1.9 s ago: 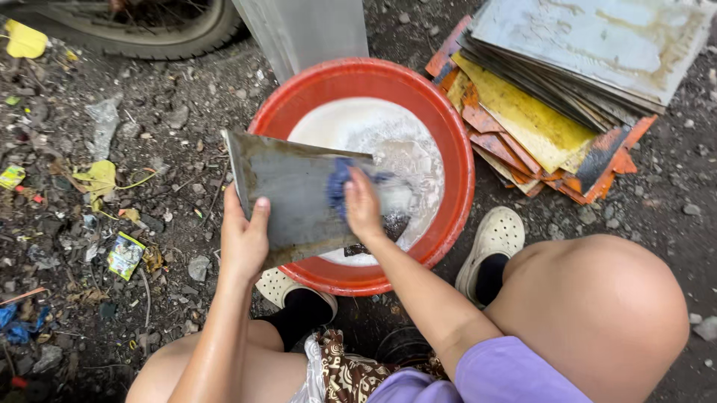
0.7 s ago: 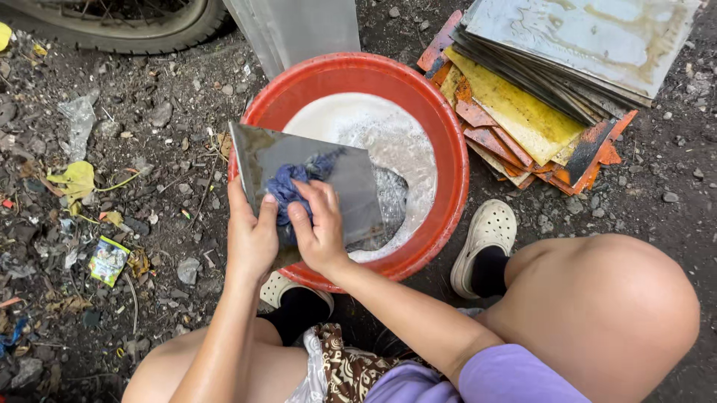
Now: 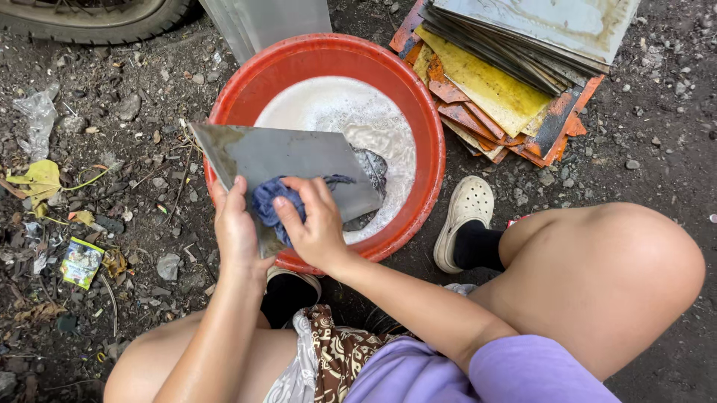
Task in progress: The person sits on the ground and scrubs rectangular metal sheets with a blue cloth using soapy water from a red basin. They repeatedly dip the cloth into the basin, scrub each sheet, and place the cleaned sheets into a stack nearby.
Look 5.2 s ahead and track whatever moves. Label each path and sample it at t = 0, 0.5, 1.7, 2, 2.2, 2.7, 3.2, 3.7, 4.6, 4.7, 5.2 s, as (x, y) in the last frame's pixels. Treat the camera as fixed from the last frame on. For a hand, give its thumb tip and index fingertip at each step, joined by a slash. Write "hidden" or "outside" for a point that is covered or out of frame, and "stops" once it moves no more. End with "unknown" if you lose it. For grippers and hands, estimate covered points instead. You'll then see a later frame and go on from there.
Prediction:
gray metal sheet: (291, 177) (292, 185) (302, 175) (302, 175) (295, 174) (297, 170) (309, 185) (303, 170) (297, 200) (300, 200) (309, 214)
blue cloth: (274, 201) (362, 191) (341, 132) (378, 118) (392, 135) (389, 139) (267, 157) (278, 155) (316, 132) (327, 139) (290, 159)
left hand: (236, 178)/(233, 161) (229, 183)/(239, 177) (271, 192)/(238, 152) (269, 201)/(244, 165) (263, 201)/(244, 164) (273, 205)/(256, 142) (281, 201)/(261, 136) (282, 206)/(261, 134) (292, 173)/(284, 144) (299, 167)/(290, 138) (278, 190)/(280, 153)
right hand: (284, 203)/(290, 186) (363, 189)/(374, 183) (335, 132)/(345, 121) (374, 132)/(376, 118) (398, 165)/(383, 145) (395, 144)/(387, 126) (273, 167)/(253, 127) (281, 179)/(276, 129) (311, 132)/(333, 122) (322, 139)/(344, 125) (278, 184)/(287, 137)

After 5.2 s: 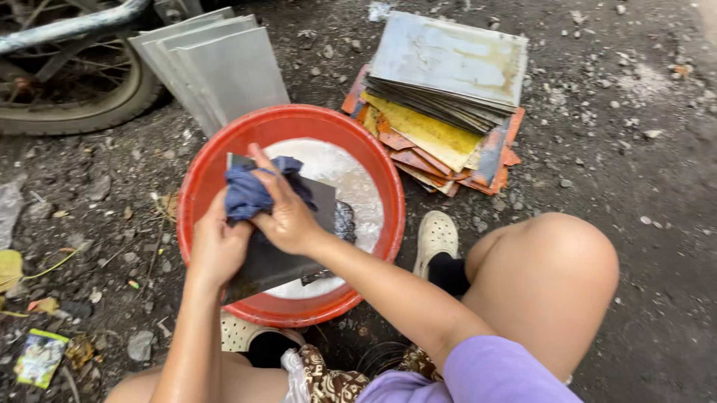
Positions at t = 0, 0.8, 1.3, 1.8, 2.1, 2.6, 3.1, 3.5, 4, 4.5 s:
gray metal sheet: (274, 241) (280, 204) (274, 239) (269, 224) (262, 220) (255, 225) (323, 220) (308, 213) (302, 213) (298, 213)
blue cloth: (251, 190) (274, 182) (253, 173) (256, 175) (320, 170) (340, 117) (243, 167) (225, 198) (350, 119) (415, 94)
left hand: (243, 222)/(243, 189) (313, 168)/(306, 143) (246, 220)/(239, 193) (245, 217)/(235, 190) (232, 232)/(224, 206) (198, 265)/(181, 250) (257, 227)/(245, 203) (283, 202)/(272, 205) (262, 195)/(268, 197) (245, 194)/(241, 190)
right hand: (242, 215)/(246, 171) (273, 203)/(284, 175) (248, 193)/(257, 155) (259, 200)/(268, 165) (313, 172)/(331, 164) (328, 127)/(342, 110) (261, 180)/(238, 171) (232, 199)/(210, 201) (340, 130)/(364, 83) (433, 98)/(426, 69)

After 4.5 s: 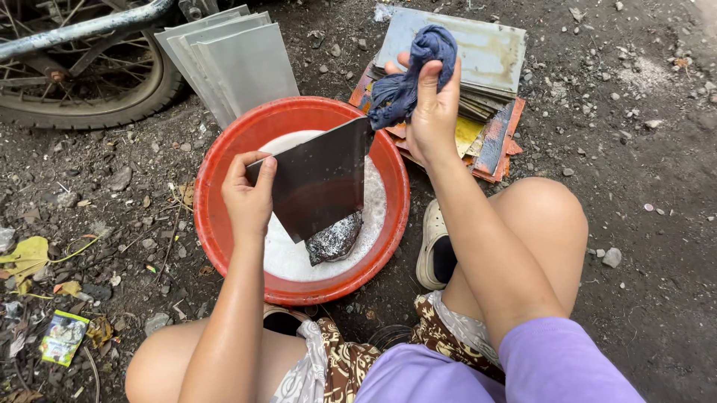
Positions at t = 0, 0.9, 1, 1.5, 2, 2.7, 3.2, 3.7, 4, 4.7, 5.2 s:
gray metal sheet: (316, 179) (306, 195) (301, 195) (282, 168) (263, 210) (266, 189) (267, 190) (256, 199) (256, 201) (274, 184) (278, 183)
blue cloth: (420, 67) (309, 116) (297, 119) (288, 157) (341, 176) (348, 162) (305, 173) (320, 177) (317, 179) (290, 156) (320, 168)
left hand: (271, 159)/(267, 157) (287, 191)/(275, 173) (285, 190)/(275, 162) (258, 178)/(241, 161) (227, 223)/(207, 214) (238, 195)/(219, 172) (246, 186)/(228, 165) (227, 201)/(210, 175) (238, 192)/(221, 167) (258, 186)/(240, 156) (249, 192)/(223, 154)
right hand: (436, 66)/(429, 48) (300, 129)/(310, 97) (293, 126)/(307, 95) (282, 164)/(295, 134) (341, 181)/(337, 167) (353, 161)/(348, 146) (311, 182)/(307, 160) (325, 184)/(325, 164) (324, 186)/(325, 163) (300, 174)/(304, 142) (319, 171)/(327, 162)

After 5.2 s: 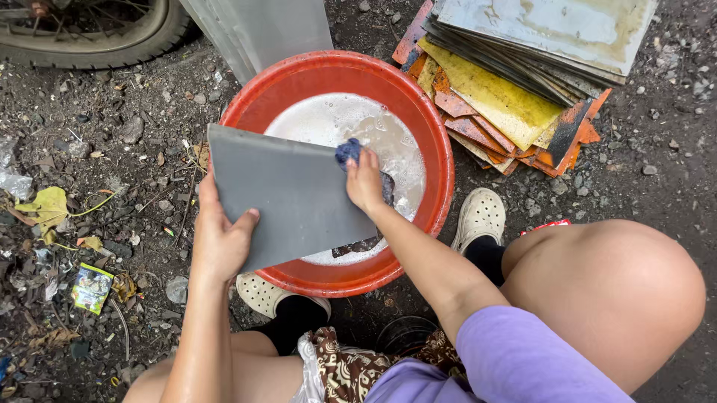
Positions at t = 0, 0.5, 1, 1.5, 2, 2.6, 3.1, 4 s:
gray metal sheet: (291, 199) (288, 193) (298, 181) (300, 199) (302, 201) (296, 189) (293, 190) (309, 180)
blue cloth: (348, 152) (330, 145) (400, 161) (382, 149) (286, 206) (297, 149) (347, 138) (279, 135)
left hand: (254, 212)/(220, 161) (253, 208)/(222, 164) (262, 201)/(231, 159) (266, 200)/(241, 154) (262, 208)/(240, 158) (270, 201)/(244, 153) (256, 206)/(226, 160) (275, 192)/(251, 140)
right hand: (347, 157)/(358, 144) (338, 157)/(340, 138) (410, 183)/(393, 168) (401, 148)/(389, 142) (284, 204)/(275, 169) (298, 155)/(308, 122) (348, 137)/(358, 122) (289, 162)/(291, 125)

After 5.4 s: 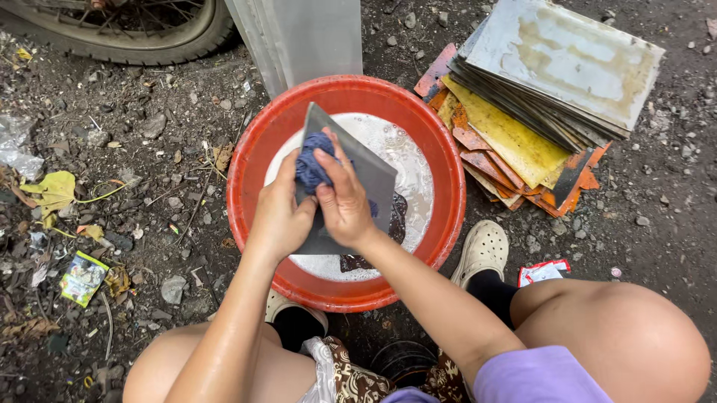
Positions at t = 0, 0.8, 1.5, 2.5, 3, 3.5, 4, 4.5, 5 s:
gray metal sheet: (345, 188) (314, 178) (325, 180) (317, 187) (317, 196) (323, 199) (341, 188) (322, 220) (335, 227)
blue cloth: (315, 163) (404, 179) (392, 148) (316, 207) (312, 166) (419, 176) (428, 194) (423, 237) (405, 207)
left hand: (309, 193)/(299, 141) (288, 190)/(277, 150) (306, 179)/(293, 134) (280, 187)/(264, 146) (292, 197)/(280, 154) (285, 198)/(281, 174) (277, 177)/(278, 173) (270, 209)/(221, 167) (302, 210)/(288, 165)
right hand: (324, 186)/(324, 156) (415, 211)/(399, 192) (407, 156)/(405, 118) (319, 228)/(322, 198) (308, 187)/(321, 159) (440, 152)/(433, 150) (461, 164)/(430, 162) (442, 201)/(417, 214) (434, 172)/(402, 174)

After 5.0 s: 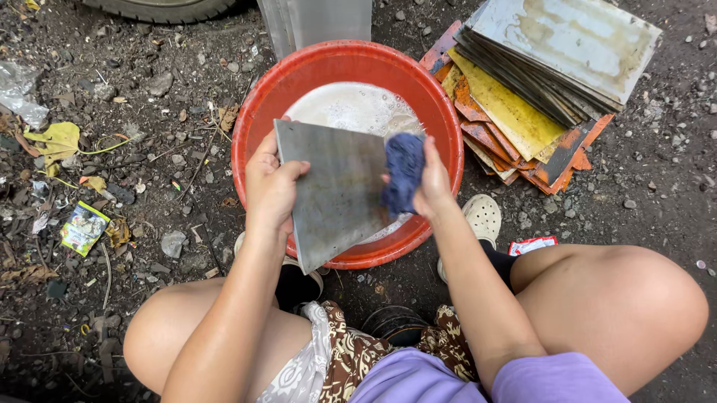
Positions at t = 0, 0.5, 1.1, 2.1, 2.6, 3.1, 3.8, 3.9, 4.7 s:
gray metal sheet: (334, 188) (328, 190) (328, 176) (325, 163) (320, 165) (308, 177) (328, 152) (321, 152) (304, 178)
blue cloth: (402, 174) (361, 156) (349, 136) (401, 147) (401, 161) (354, 138) (332, 99) (318, 108) (368, 176)
left hand: (303, 166)/(291, 121) (300, 163)/(286, 130) (301, 150)/(285, 112) (288, 149)/(275, 121) (288, 143)/(276, 113) (294, 141)/(285, 118) (306, 121)/(292, 96) (295, 125)/(282, 100) (259, 148)/(245, 124)
right hand: (432, 139)/(400, 142) (367, 162)/(372, 146) (355, 154)/(354, 134) (410, 162)/(394, 147) (404, 167)/(403, 153) (359, 148)/(365, 121) (332, 108)/(334, 82) (319, 127)/(323, 95) (370, 183)/(373, 171)

